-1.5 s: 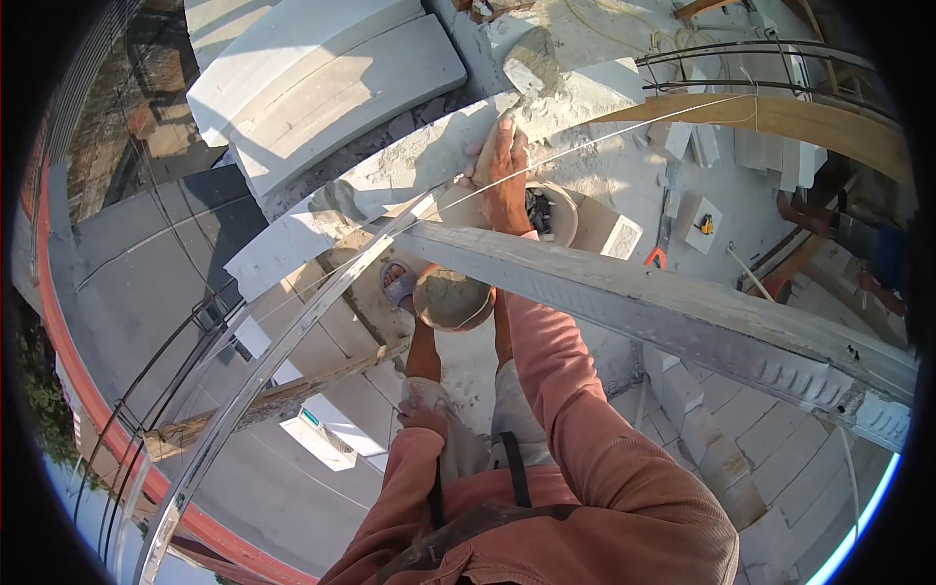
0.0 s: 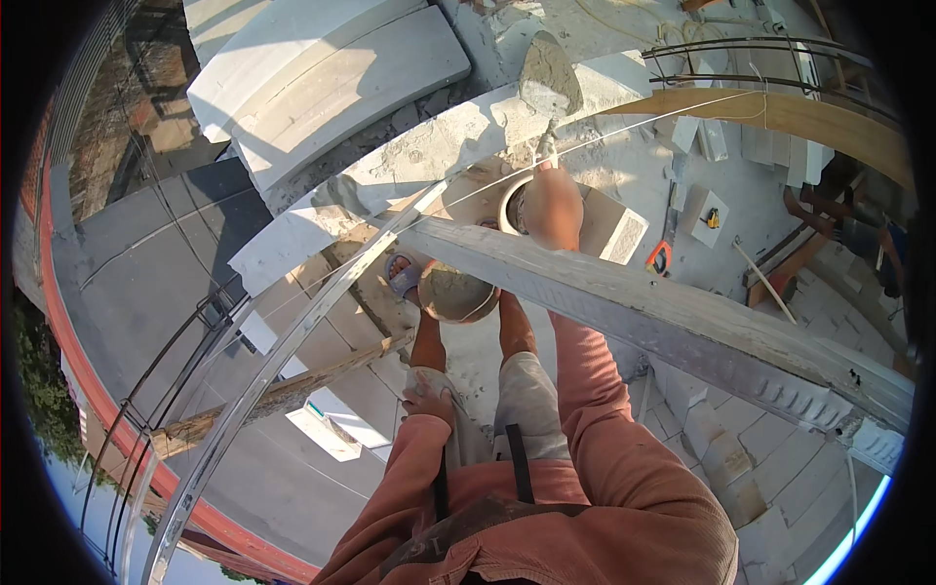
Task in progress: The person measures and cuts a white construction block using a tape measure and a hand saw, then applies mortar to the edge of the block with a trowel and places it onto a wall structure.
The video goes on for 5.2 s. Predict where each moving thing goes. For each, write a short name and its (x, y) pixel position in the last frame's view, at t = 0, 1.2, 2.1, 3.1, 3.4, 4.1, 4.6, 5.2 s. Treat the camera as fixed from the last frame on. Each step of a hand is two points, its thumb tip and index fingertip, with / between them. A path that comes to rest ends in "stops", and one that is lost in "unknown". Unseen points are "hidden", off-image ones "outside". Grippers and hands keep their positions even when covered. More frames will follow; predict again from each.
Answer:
metal masonry trowel: (548, 85) (559, 56) (502, 58) (562, 58) (573, 56) (536, 59) (576, 98) (625, 158)
right hand: (547, 158)/(530, 169) (563, 119)/(550, 138) (530, 118)/(537, 133) (564, 121)/(563, 141) (563, 118)/(562, 137) (547, 126)/(544, 147) (589, 164)/(595, 174) (595, 255)/(609, 238)

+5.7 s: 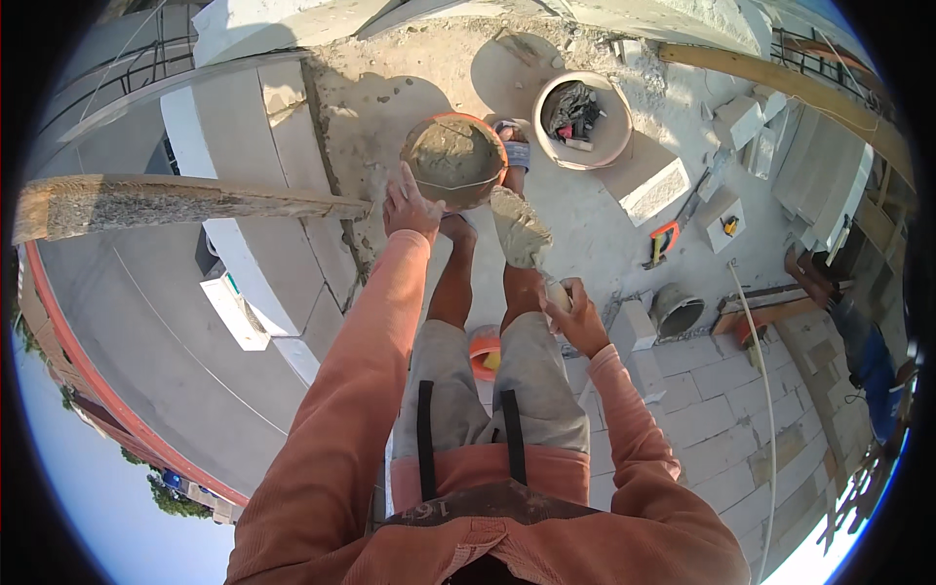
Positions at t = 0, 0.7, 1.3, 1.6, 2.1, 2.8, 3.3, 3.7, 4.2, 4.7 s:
metal masonry trowel: (522, 234) (465, 182) (460, 193) (451, 204) (467, 221) outside outside (711, 38) (643, 9) (583, 157)
left hand: (440, 200)/(401, 159) (446, 152)/(428, 151) (403, 130)/(402, 143) (369, 140)/(369, 150) (385, 273)/(391, 276) (415, 342)/(424, 345) (435, 363)/(436, 357) (437, 371)/(439, 367) (433, 383)/(437, 379) (436, 372)/(448, 365)
right hand: (548, 291)/(560, 285) (466, 214)/(472, 205) (493, 230)/(501, 228) (486, 231)/(491, 236) (523, 260)/(527, 271) (742, 34)/(734, 24) (698, 31)/(700, 21) (698, 38)/(704, 39) (627, 61)/(655, 52) (580, 228)/(597, 204)

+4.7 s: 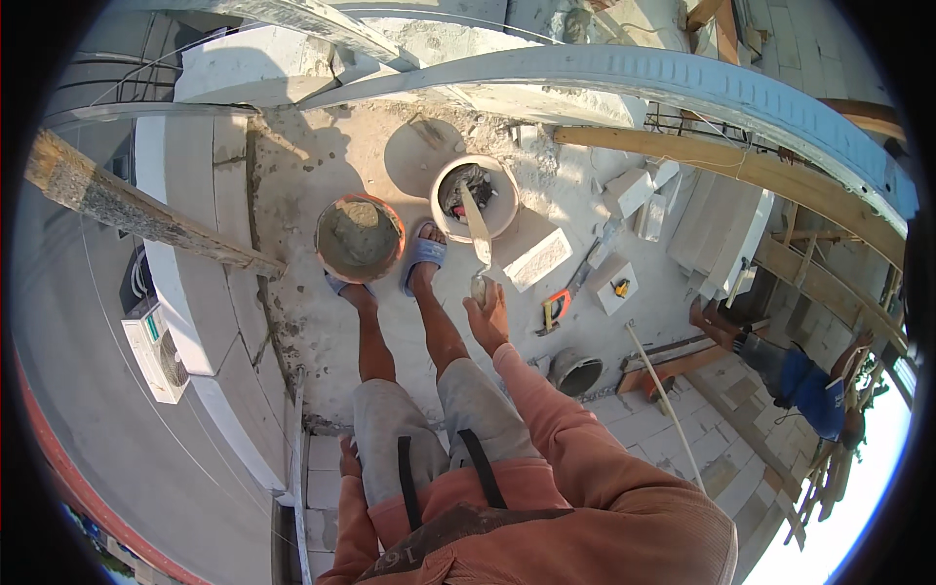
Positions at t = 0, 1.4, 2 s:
metal masonry trowel: (477, 231) (362, 271) (595, 137)
left hand: (344, 424)/(356, 422) (403, 422)/(349, 402) (399, 407)/(345, 391)
right hand: (472, 291)/(488, 271) (402, 297)/(403, 292) (561, 202)/(571, 187)

